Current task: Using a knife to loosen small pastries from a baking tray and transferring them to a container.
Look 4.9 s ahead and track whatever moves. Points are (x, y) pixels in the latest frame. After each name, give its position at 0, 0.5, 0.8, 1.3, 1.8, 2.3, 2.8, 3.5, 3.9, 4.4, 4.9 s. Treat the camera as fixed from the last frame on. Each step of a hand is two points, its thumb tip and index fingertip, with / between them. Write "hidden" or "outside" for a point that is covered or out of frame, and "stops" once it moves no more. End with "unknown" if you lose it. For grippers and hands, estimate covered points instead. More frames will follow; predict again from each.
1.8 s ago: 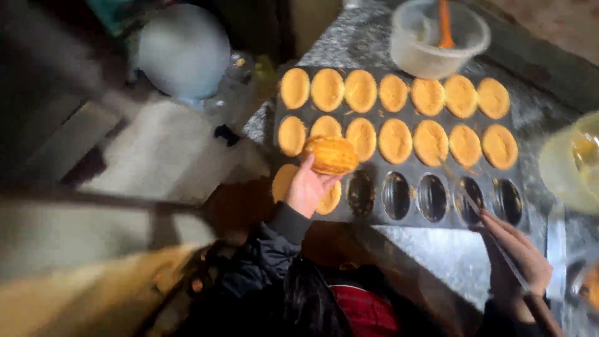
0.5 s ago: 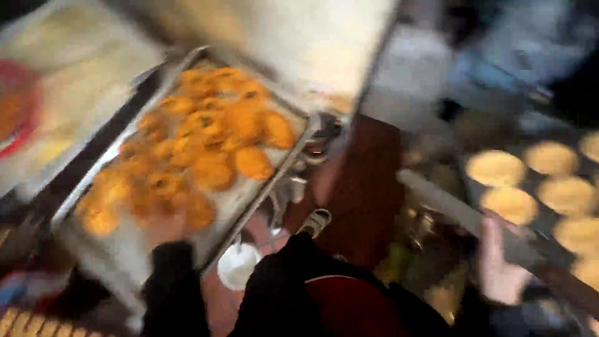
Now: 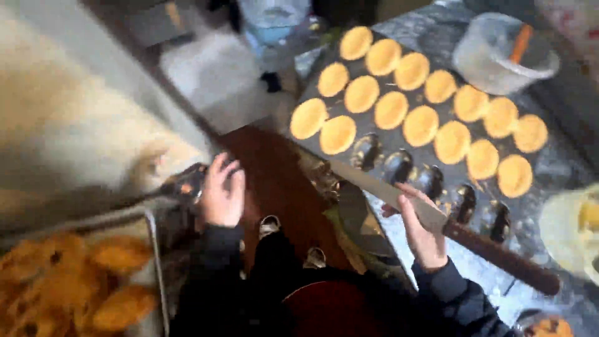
long knife with dark wooden handle: (440, 223) (414, 231) (391, 244) (382, 243) (381, 231) (401, 246) (406, 235) (370, 209) (405, 175) (405, 182) (417, 176)
left hand: (236, 173)/(221, 157) (283, 138)/(282, 119) (309, 136)/(316, 118) (360, 169)/(373, 163) (354, 172)/(365, 160) (332, 150)/(335, 137) (314, 148)/(299, 132) (314, 158)/(296, 134) (311, 158)/(294, 133) (311, 156)/(301, 127) (326, 155)/(342, 129)
right hand: (401, 195)/(396, 184) (391, 199)/(396, 190) (384, 212)/(391, 204) (379, 207)/(386, 202) (378, 195)/(391, 185) (380, 203)/(379, 186) (373, 190)/(366, 177) (354, 172)/(354, 160) (370, 155)/(369, 142) (374, 158)/(375, 149) (363, 166)/(369, 160)

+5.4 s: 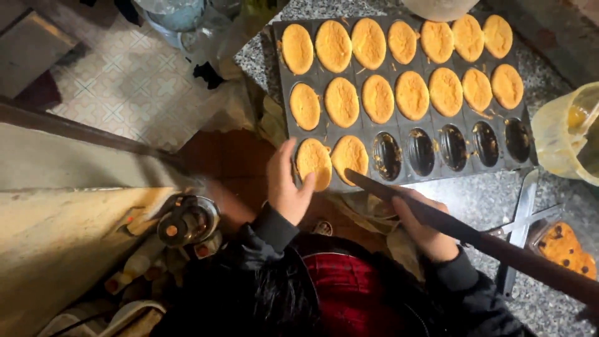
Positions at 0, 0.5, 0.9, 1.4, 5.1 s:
long knife with dark wooden handle: (463, 232) (437, 200) (449, 193) (443, 184) outside
left hand: (314, 173)/(294, 142) (310, 181)/(283, 163) (306, 181)/(280, 163) (307, 181)/(281, 164) (487, 326)/outside
right hand: (393, 199)/(389, 188) (376, 170)/(369, 157) (382, 168)/(375, 159) (379, 161)/(372, 149) (506, 270)/(511, 249)

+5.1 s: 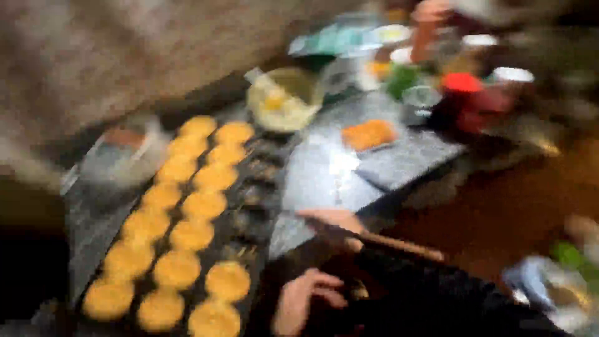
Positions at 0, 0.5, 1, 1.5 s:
long knife with dark wooden handle: (360, 235) (350, 203) (294, 180) hidden
left hand: (326, 273)/(357, 288) (396, 220)/(389, 210) (331, 197)/(329, 194) (572, 112)/(571, 95)
right hand: (309, 227)/(298, 215) (343, 185)/(326, 172) (479, 207)/(471, 200) outside

